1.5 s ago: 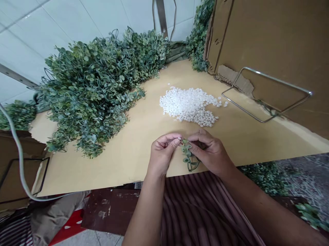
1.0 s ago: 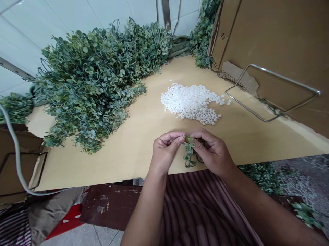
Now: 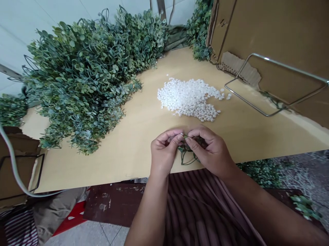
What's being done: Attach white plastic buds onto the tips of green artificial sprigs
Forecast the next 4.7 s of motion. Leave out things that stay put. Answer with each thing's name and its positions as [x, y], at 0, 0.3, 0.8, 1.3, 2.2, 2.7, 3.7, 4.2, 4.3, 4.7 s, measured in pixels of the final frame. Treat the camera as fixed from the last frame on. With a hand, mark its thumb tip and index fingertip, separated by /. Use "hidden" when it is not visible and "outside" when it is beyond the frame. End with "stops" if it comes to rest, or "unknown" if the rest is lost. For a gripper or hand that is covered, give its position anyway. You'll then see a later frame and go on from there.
left hand: [185, 135]/[182, 132] [185, 135]/[182, 132] [185, 135]/[182, 133] [188, 139]/[185, 137] [184, 138]/[182, 135] [184, 140]/[183, 136] [191, 143]/[187, 140] [187, 141]/[182, 140] [189, 142]/[184, 140] unknown
right hand: [187, 139]/[188, 142] [188, 140]/[189, 146] [188, 140]/[190, 147] [188, 142]/[189, 149] [185, 142]/[186, 146] [187, 140]/[187, 145] [188, 142]/[189, 147] [185, 140]/[186, 145] [185, 141]/[186, 146] [188, 139]/[189, 141]

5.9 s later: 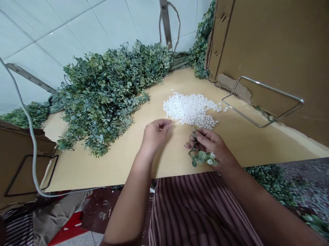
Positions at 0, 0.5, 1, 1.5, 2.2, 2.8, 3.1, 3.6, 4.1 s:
green artificial sprig: [200, 150] [198, 156] [197, 161] [196, 163] [195, 164] [195, 164] [195, 165] [196, 165] [197, 167]
white plastic bud: [210, 161] [206, 160] [202, 169] [199, 170] [199, 173] [202, 176] [202, 177] [203, 178] [206, 181]
white plastic bud: hidden [169, 117] [184, 140] [182, 139] [183, 139] [182, 139] [182, 139] [184, 141] [184, 144]
left hand: [173, 128]/[174, 125] [168, 119]/[169, 120] [187, 140]/[184, 137] [186, 140]/[184, 136] [184, 139]/[184, 137] [185, 139]/[183, 136] [187, 141]/[184, 135] [188, 142]/[186, 137] [189, 144]/[187, 142]
right hand: [192, 134]/[194, 138] [189, 135]/[189, 141] [187, 143]/[187, 148] [187, 145]/[187, 150] [187, 145]/[187, 150] [187, 144]/[189, 150] [187, 144]/[189, 151] [188, 145]/[193, 151] [189, 146]/[193, 152]

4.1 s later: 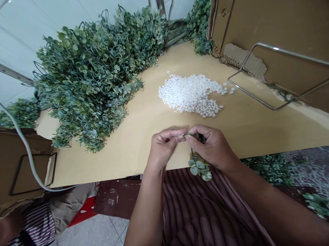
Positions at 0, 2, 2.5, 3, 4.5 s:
left hand: [188, 135]/[186, 132] [102, 108]/[105, 108] [181, 142]/[190, 142] [202, 156]/[212, 154] [173, 129]/[174, 126]

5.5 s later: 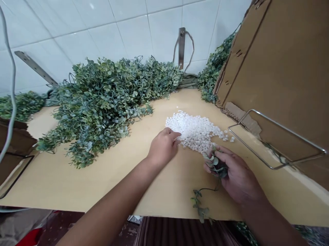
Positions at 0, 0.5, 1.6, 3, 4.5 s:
green artificial sprig: [212, 181] [205, 180] [203, 203] [205, 203] [205, 206]
white plastic bud: hidden [176, 135] [184, 158] [187, 159] [190, 161]
left hand: [175, 141]/[180, 137] [173, 137]/[177, 137] [190, 162]/[188, 157] [193, 162]/[190, 159] [192, 164]/[191, 163]
right hand: [211, 150]/[211, 155] [198, 155]/[200, 164] [193, 164]/[200, 178] [193, 165]/[203, 178] [193, 166]/[199, 178]

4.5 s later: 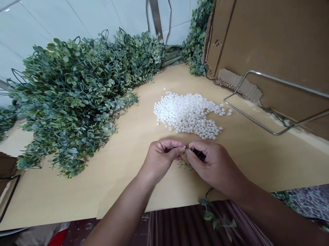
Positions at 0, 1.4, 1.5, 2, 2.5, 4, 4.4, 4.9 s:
green artificial sprig: [208, 191] [199, 182] [201, 182] [202, 182] stops
white plastic bud: [185, 147] [193, 143] [195, 143] [196, 145] [196, 146] [198, 145] [194, 147] [199, 147]
white plastic bud: hidden hidden hidden [159, 123] [184, 146] stops
left hand: [188, 149]/[187, 148] [182, 143]/[181, 142] [172, 136]/[172, 135] [156, 125]/[159, 125] [186, 149]/[187, 146] [189, 152]/[187, 146] [188, 151]/[190, 148] [191, 150]/[188, 147]
right hand: [189, 151]/[198, 163] [190, 152]/[192, 161] [192, 151]/[199, 163] [192, 150]/[198, 161] [194, 149]/[199, 161] [195, 150]/[198, 158] stops

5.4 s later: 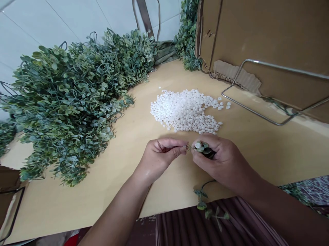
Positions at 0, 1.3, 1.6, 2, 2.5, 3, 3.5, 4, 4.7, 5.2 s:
green artificial sprig: [206, 180] [207, 171] [209, 196] [213, 188] [219, 191] [226, 185] [227, 198] [225, 200] stops
white plastic bud: [197, 145] [210, 142] hidden hidden hidden hidden hidden hidden hidden hidden
white plastic bud: [186, 147] [193, 150] hidden hidden hidden hidden hidden hidden hidden hidden
white plastic bud: hidden hidden hidden hidden hidden [164, 125] [172, 132] [178, 138] [181, 140] [183, 141]
left hand: [188, 149]/[188, 146] [194, 187]/[203, 185] [190, 169]/[190, 166] [190, 160]/[187, 159] [201, 153]/[196, 168] [160, 128]/[165, 126] [173, 132]/[172, 131] [183, 141]/[184, 136] [187, 142]/[183, 138] [187, 145]/[185, 140]
right hand: [196, 151]/[198, 158] [201, 159]/[204, 164] unknown

